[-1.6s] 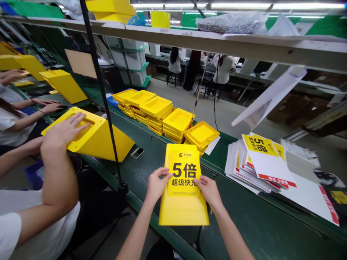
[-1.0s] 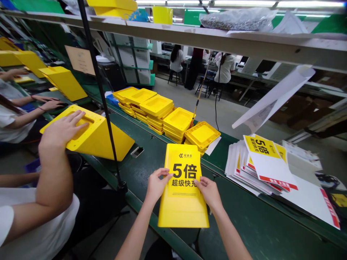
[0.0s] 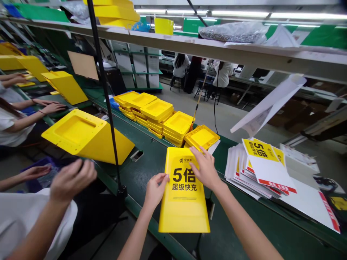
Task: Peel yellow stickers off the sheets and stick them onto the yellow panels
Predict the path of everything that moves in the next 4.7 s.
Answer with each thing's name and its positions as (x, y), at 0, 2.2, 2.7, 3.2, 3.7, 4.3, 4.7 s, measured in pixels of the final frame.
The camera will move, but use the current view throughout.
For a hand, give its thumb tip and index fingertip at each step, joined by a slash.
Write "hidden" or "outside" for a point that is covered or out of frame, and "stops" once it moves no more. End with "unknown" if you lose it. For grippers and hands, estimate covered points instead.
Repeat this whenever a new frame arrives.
yellow plastic housing: (184, 192) hidden (181, 176) (184, 163) (226, 185) (285, 215) (285, 215)
yellow printed sticker: (260, 150) (260, 150) (260, 150) (260, 150) (260, 150) (280, 183) (266, 163)
white backing sheet with red strip: (268, 166) (268, 166) (268, 166) (268, 166) (271, 167) (300, 195) (281, 175)

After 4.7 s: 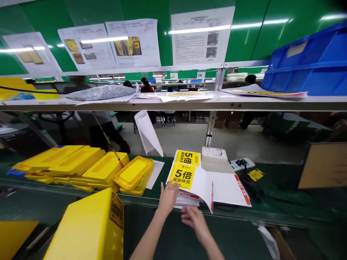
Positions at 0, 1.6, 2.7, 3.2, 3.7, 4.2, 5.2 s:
yellow plastic housing: (89, 230) (89, 230) (89, 230) (89, 230) (89, 230) (89, 230) outside
yellow printed sticker: (182, 176) (180, 181) (183, 178) (141, 175) (96, 208) (142, 231) (188, 248)
white backing sheet with red strip: (192, 183) (192, 184) (201, 179) (188, 175) (220, 186) (222, 189) (220, 197)
right hand: (186, 210)/(183, 211) (197, 194)/(196, 194) (196, 189)/(193, 186) (204, 181)/(207, 184) (229, 195)/(229, 198) (226, 195)/(226, 197) (199, 257)/(191, 246)

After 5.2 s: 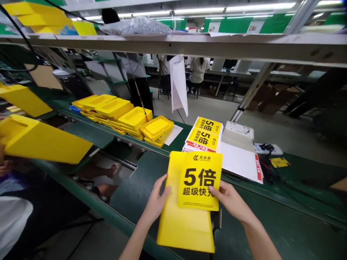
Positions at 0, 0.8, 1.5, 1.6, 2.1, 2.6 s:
yellow printed sticker: (200, 180) (189, 185) stops
left hand: (172, 190)/(167, 176) (176, 190)/(171, 188) (177, 188)/(172, 188) (177, 188)/(172, 188) (177, 189)/(171, 189) (174, 187)/(171, 185)
right hand: (210, 186)/(203, 180) (198, 193)/(197, 188) (198, 191)/(197, 187) (198, 191)/(197, 187) (198, 191)/(198, 187) (203, 200)/(207, 182)

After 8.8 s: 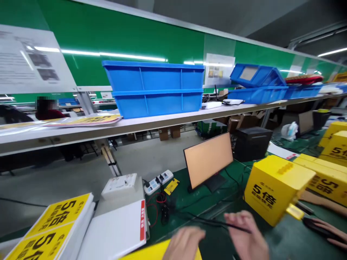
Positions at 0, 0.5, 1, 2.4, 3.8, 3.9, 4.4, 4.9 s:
white backing sheet with red strip: hidden hidden hidden hidden (48, 251) (48, 251) (48, 251) outside
black power cable: (222, 224) outside outside outside hidden hidden hidden hidden
right hand: (244, 222)/(241, 220) outside outside outside outside unknown

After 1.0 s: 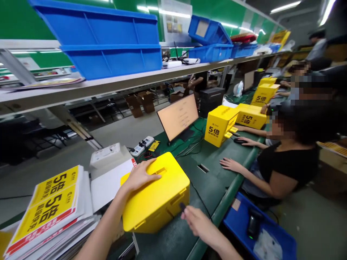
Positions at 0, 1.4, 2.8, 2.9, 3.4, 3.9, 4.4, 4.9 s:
yellow plastic housing: (156, 194) (159, 198) (131, 212) stops
yellow printed sticker: hidden hidden (60, 213) (60, 213) (60, 213) (55, 221) (50, 232) outside
white backing sheet with red strip: hidden hidden (58, 208) (58, 208) (58, 208) (51, 216) (41, 228) (59, 215)
black power cable: (187, 209) (186, 198) hidden hidden hidden hidden hidden hidden
left hand: (160, 175)/(156, 159) (160, 172)/(155, 162) outside outside unknown
right hand: (187, 205)/(185, 215) (182, 188)/(178, 191) outside outside (42, 245)/(55, 238) unknown

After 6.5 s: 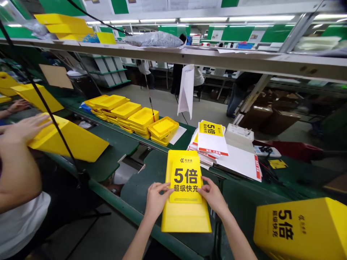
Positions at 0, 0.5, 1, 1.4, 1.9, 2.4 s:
left hand: (172, 189)/(170, 184) (172, 188)/(170, 186) (172, 188)/(170, 185) (172, 188)/(170, 186) (170, 188)/(169, 185) (205, 194)/(206, 178)
right hand: (199, 188)/(201, 178) (198, 188)/(199, 179) (198, 187)/(199, 181) (198, 187)/(200, 182) (187, 157)/(184, 151) (187, 160)/(180, 153)

